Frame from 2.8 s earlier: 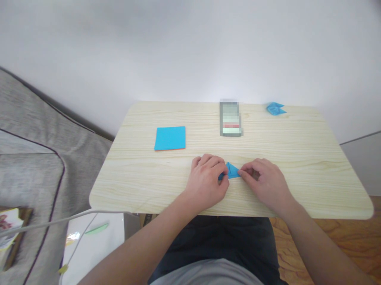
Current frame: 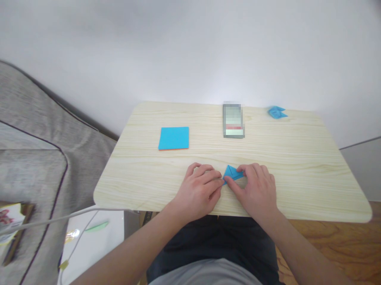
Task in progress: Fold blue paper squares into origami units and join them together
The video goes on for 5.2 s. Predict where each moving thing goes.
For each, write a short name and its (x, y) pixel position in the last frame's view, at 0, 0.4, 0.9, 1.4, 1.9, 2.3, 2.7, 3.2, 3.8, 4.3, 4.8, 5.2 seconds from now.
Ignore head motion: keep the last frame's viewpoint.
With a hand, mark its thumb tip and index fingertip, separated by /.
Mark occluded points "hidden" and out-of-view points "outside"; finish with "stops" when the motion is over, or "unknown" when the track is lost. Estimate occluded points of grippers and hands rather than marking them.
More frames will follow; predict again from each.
left hand: (220, 187)/(227, 185) (216, 181)/(225, 178) (229, 173)/(233, 166) (228, 173)/(232, 169) (231, 176)/(237, 170) (233, 170)/(233, 170) (232, 169)/(232, 167) (218, 171)/(224, 171) (220, 175)/(225, 176) (220, 176)/(222, 177) (219, 175)/(222, 176) (218, 175)/(220, 175)
right hand: (230, 177)/(239, 172) (226, 179)/(239, 172) (231, 179)/(239, 173) (237, 176)/(239, 172) (236, 176)/(242, 166) (240, 174)/(240, 166) (238, 174)/(237, 173) (243, 174)/(239, 174) (243, 176)/(237, 174) (239, 180)/(237, 175) (232, 178)/(229, 176) (235, 177)/(234, 176)

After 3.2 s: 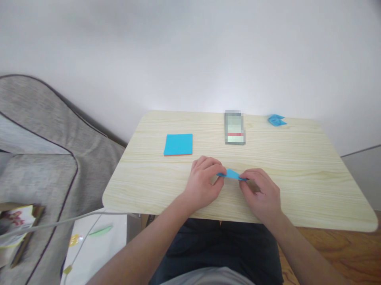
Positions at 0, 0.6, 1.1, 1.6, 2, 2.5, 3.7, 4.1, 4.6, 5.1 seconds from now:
left hand: (220, 176)/(226, 176) (223, 181)/(227, 181) (222, 181)/(224, 182) (222, 180)/(224, 181) (220, 180)/(222, 180) (219, 178)/(219, 180) (223, 178)/(221, 178) (221, 178)/(220, 178) (213, 176)/(223, 178) (215, 180)/(219, 178)
right hand: (244, 180)/(241, 179) (245, 182)/(239, 179) (240, 185)/(239, 181) (234, 183)/(231, 182) (236, 182)/(236, 181) (241, 180)/(241, 181) (242, 178)/(245, 182) (242, 179)/(244, 181) (243, 179)/(241, 178) (243, 182)/(233, 181)

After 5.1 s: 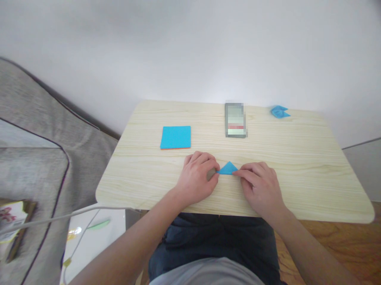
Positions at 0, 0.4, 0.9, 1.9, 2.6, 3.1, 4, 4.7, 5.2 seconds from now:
left hand: (215, 174)/(219, 172) (214, 175)/(219, 174) (215, 178)/(221, 179) (218, 179)/(219, 180) (220, 177)/(221, 178) (220, 177)/(221, 178) (220, 183)/(225, 182) (218, 190)/(226, 182) (216, 189)/(224, 183)
right hand: (244, 176)/(234, 175) (236, 176)/(235, 177) (232, 178)/(228, 176) (226, 180)/(227, 181) (229, 178)/(229, 177) (229, 177)/(229, 177) (229, 178)/(229, 178) (239, 177)/(237, 175) (244, 176)/(240, 176)

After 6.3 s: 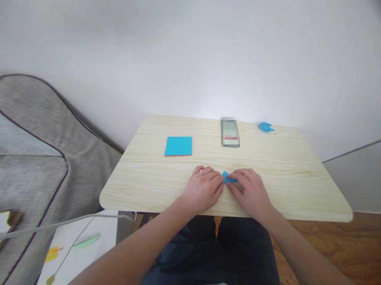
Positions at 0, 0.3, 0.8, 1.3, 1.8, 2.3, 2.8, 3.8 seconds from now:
small folded blue paper: (226, 177) (224, 176) (225, 172) (226, 169) (231, 139) (226, 130) (229, 135) (229, 133)
left hand: (224, 182)/(224, 182) (217, 180)/(225, 175) (218, 177)/(227, 174) (218, 173)/(228, 169) (227, 143)/(228, 140) (224, 134)/(224, 137) stops
right hand: (229, 184)/(228, 178) (230, 177)/(229, 177) (229, 178)/(228, 175) (229, 176)/(228, 171) (234, 142)/(233, 142) (231, 134)/(231, 134) (232, 138)/(234, 139) (234, 138)/(234, 136)

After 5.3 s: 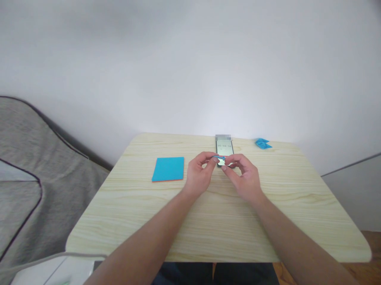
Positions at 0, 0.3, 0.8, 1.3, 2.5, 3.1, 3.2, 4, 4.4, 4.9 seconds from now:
small folded blue paper: (220, 158) (220, 158) (224, 158) (218, 157) (223, 162) (226, 167) (226, 168) (224, 166) (224, 161) (223, 160)
left hand: (218, 158)/(219, 157) (218, 158)/(219, 158) (217, 157)/(220, 154) (210, 151)/(218, 147) (218, 158)/(224, 153) (223, 161)/(231, 158) (224, 160)/(231, 159) (224, 160)/(223, 149) (224, 163)/(220, 152) (225, 166)/(219, 152)
right hand: (225, 167)/(226, 162) (225, 167)/(226, 161) (223, 169)/(223, 161) (216, 180)/(219, 155) (228, 165)/(228, 164) (224, 169)/(224, 168) (223, 169)/(224, 170) (225, 166)/(226, 171) stops

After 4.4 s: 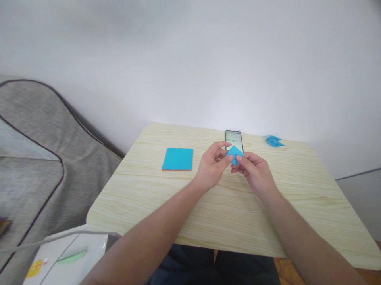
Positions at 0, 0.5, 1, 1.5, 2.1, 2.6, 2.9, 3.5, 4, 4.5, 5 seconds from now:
small folded blue paper: (235, 154) (234, 153) (235, 153) (238, 155) (238, 160) (240, 163) (241, 166) (239, 168) (239, 171) (241, 160) (235, 160)
left hand: (236, 156)/(231, 146) (236, 160)/(231, 145) (235, 160)/(231, 146) (234, 160)/(232, 152) (231, 157)/(233, 157) (232, 160)/(234, 161) (233, 162)/(235, 163) (232, 162)/(233, 165) (236, 164)/(234, 167) (236, 164)/(234, 166) (229, 160)/(231, 161)
right hand: (238, 158)/(238, 161) (238, 160)/(237, 164) (233, 164)/(235, 166) (236, 160)/(235, 161) (233, 164)/(232, 160) (235, 164)/(236, 162) (235, 165)/(237, 164) (235, 163)/(235, 166) (237, 164)/(237, 167) (244, 156)/(243, 156) (239, 162)/(239, 160)

